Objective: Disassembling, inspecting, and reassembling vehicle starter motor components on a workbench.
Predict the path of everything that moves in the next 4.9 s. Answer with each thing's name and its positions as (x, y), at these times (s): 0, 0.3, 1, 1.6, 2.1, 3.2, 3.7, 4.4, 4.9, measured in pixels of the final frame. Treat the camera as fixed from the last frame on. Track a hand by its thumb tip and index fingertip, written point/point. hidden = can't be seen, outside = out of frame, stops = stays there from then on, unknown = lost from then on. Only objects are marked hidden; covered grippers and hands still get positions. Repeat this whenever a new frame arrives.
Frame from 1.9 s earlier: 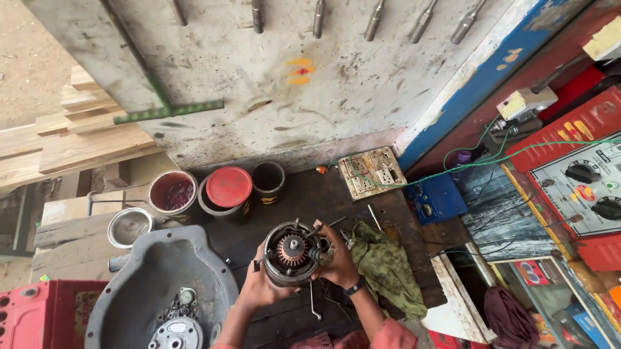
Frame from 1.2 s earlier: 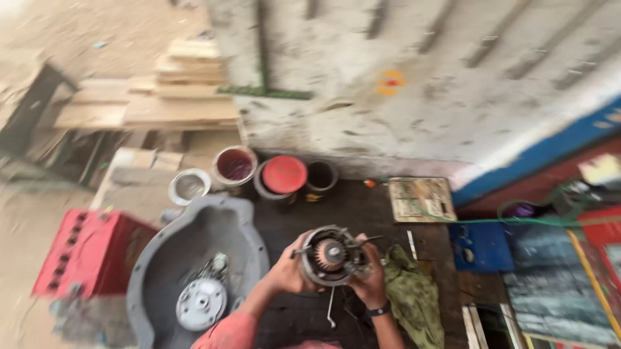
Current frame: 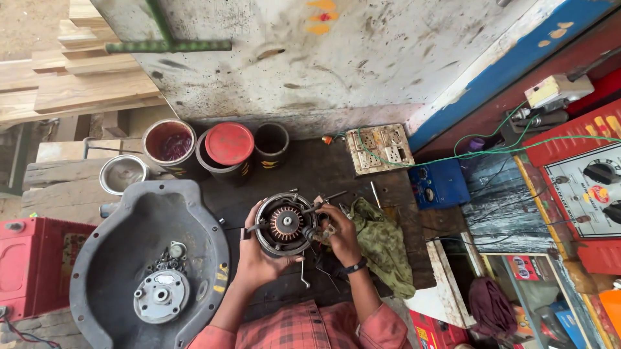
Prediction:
black solenoid with red wire: hidden hidden hidden hidden hidden hidden hidden (365, 277) (349, 300)
left hand: (305, 261)/(261, 202) (294, 260)/(277, 209) (307, 256)/(268, 203) (310, 257)/(273, 204) (310, 256)/(272, 204) (307, 258)/(271, 207) (290, 251)/(274, 226) (323, 291)/(320, 277) (339, 317)/(340, 275)
right hand: (323, 223)/(319, 213) (330, 216)/(321, 205) (328, 211)/(321, 205) (325, 214)/(318, 214) (327, 211)/(319, 211) (339, 213)/(328, 209) (327, 275)/(338, 251) (376, 294)/(357, 268) (339, 306)/(343, 282)

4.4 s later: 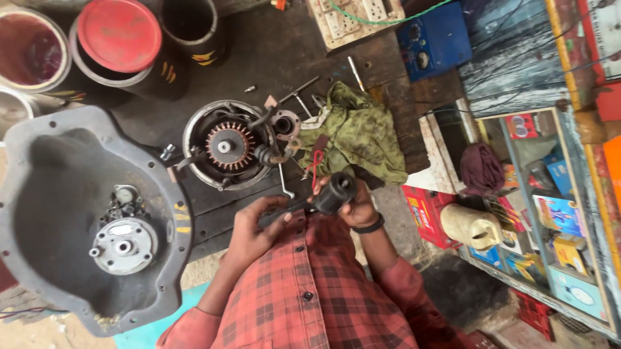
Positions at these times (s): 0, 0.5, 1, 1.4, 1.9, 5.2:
starter motor housing with copper armature: (233, 145) (233, 145) (233, 145) (233, 145) (215, 160) (213, 176)
black solenoid with red wire: (334, 193) (316, 224) (278, 207) (259, 217) (252, 221) hidden
left hand: (289, 216)/(284, 201) (305, 246)/(300, 203) (292, 231)/(289, 197) (245, 219)/(258, 197) (240, 222)/(252, 206) (226, 225)/(223, 231)
right hand: (347, 211)/(325, 184) (308, 229)/(308, 204) (284, 225)/(283, 192) (309, 160)/(314, 132) (277, 145)/(277, 123) (285, 97)/(262, 80)

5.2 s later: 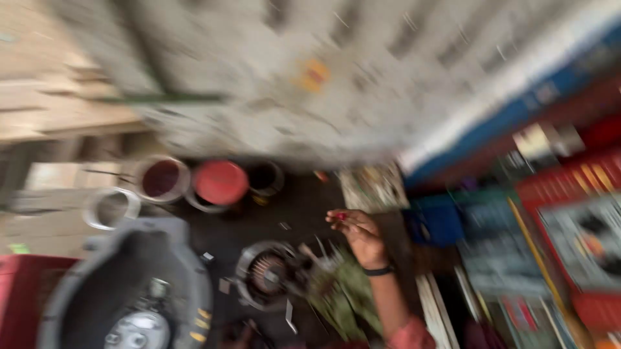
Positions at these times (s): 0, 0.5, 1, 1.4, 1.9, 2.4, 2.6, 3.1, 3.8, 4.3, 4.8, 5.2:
left hand: (249, 327)/(241, 333) (268, 308)/(257, 321) (269, 308)/(253, 315) (268, 309)/(251, 316) (267, 308)/(247, 310) (274, 307)/(250, 310) (276, 307)/(252, 305) (273, 310)/(255, 311) (271, 309)/(249, 306) (272, 307)/(250, 307) (274, 309)/(256, 316) (279, 312)/(262, 317)
right hand: (356, 229)/(341, 213) (350, 284)/(348, 257) (340, 297)/(339, 251) (334, 310)/(348, 253) (367, 308)/(356, 265) (352, 275)/(331, 257) (348, 283)/(325, 265) (350, 314)/(334, 255) (327, 303)/(348, 270) (342, 274)/(334, 262) (353, 258)/(338, 249) (353, 287)/(353, 253)

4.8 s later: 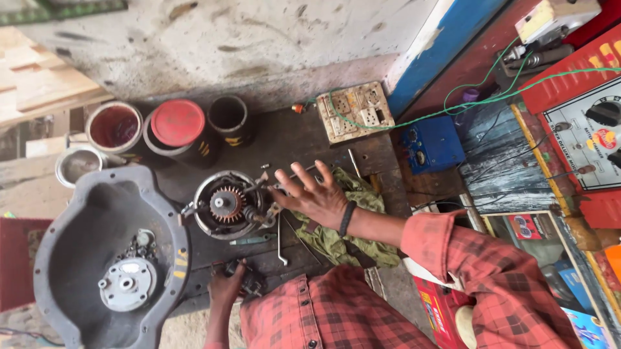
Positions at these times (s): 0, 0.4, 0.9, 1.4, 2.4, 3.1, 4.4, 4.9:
left hand: (243, 261)/(229, 270) (246, 263)/(234, 271) (242, 262)/(230, 271) (243, 266)/(235, 277) (245, 261)/(238, 273) (240, 265)/(231, 277) (256, 276)/(237, 287) (257, 275)/(239, 284)
right hand: (296, 194)/(273, 186) (299, 223)/(292, 188) (288, 242)/(273, 196) (256, 240)/(285, 191) (294, 214)/(274, 204) (291, 202)/(266, 198) (299, 197)/(278, 147) (296, 198)/(257, 164)

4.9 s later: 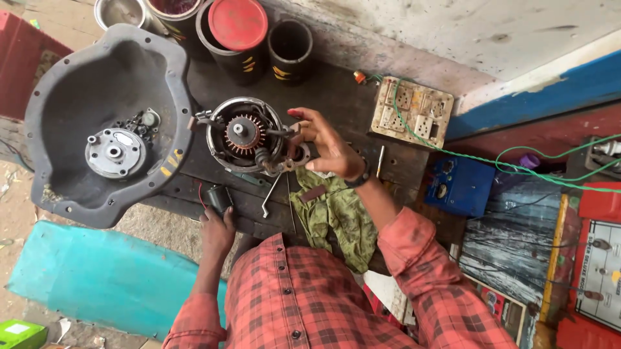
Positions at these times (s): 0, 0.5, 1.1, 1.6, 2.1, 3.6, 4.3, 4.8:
green cloth rag: (336, 215) (336, 215) (336, 215) (336, 215) (336, 215) (336, 215) (336, 215) (333, 202)
left hand: (230, 209)/(209, 208) (230, 210)/(209, 208) (230, 211)/(210, 209) (230, 209)/(212, 210) (225, 208)/(207, 203) (219, 208)/(200, 195) stops
right hand: (310, 170)/(290, 111) (308, 180)/(324, 125) (304, 211)/(326, 155) (261, 223)/(299, 167) (244, 206)/(299, 166) (247, 213)/(285, 186) (324, 207)/(341, 203) (331, 214)/(332, 213)

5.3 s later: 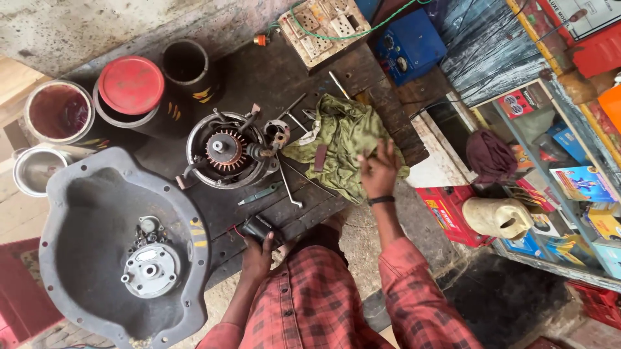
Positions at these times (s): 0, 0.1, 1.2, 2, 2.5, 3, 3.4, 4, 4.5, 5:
black solenoid with red wire: (260, 230) (259, 230) (260, 231) (259, 235) (260, 235) (257, 234) (257, 235) (262, 224) (264, 223) (324, 222)
green cloth rag: (343, 145) (344, 143) (346, 146) (335, 157) (338, 156) (332, 154) (322, 137) (317, 151) (343, 149) (344, 133)
left hand: (272, 233)/(253, 240) (271, 235)/(255, 241) (271, 237)/(252, 240) (271, 240)/(253, 245) (272, 241)/(253, 244) (270, 241)/(249, 243) (270, 240)/(250, 242) (275, 229)/(254, 230) (279, 220)/(263, 240) (341, 227)/(322, 213)
right hand: (361, 158)/(365, 162) (376, 155)/(375, 156) (388, 175)/(394, 171) (290, 173)/(288, 167) (304, 174)/(303, 163) (290, 174)/(284, 164) (302, 154)/(290, 133) (337, 158)/(328, 143) (391, 135)/(388, 133) (347, 176)/(352, 174)

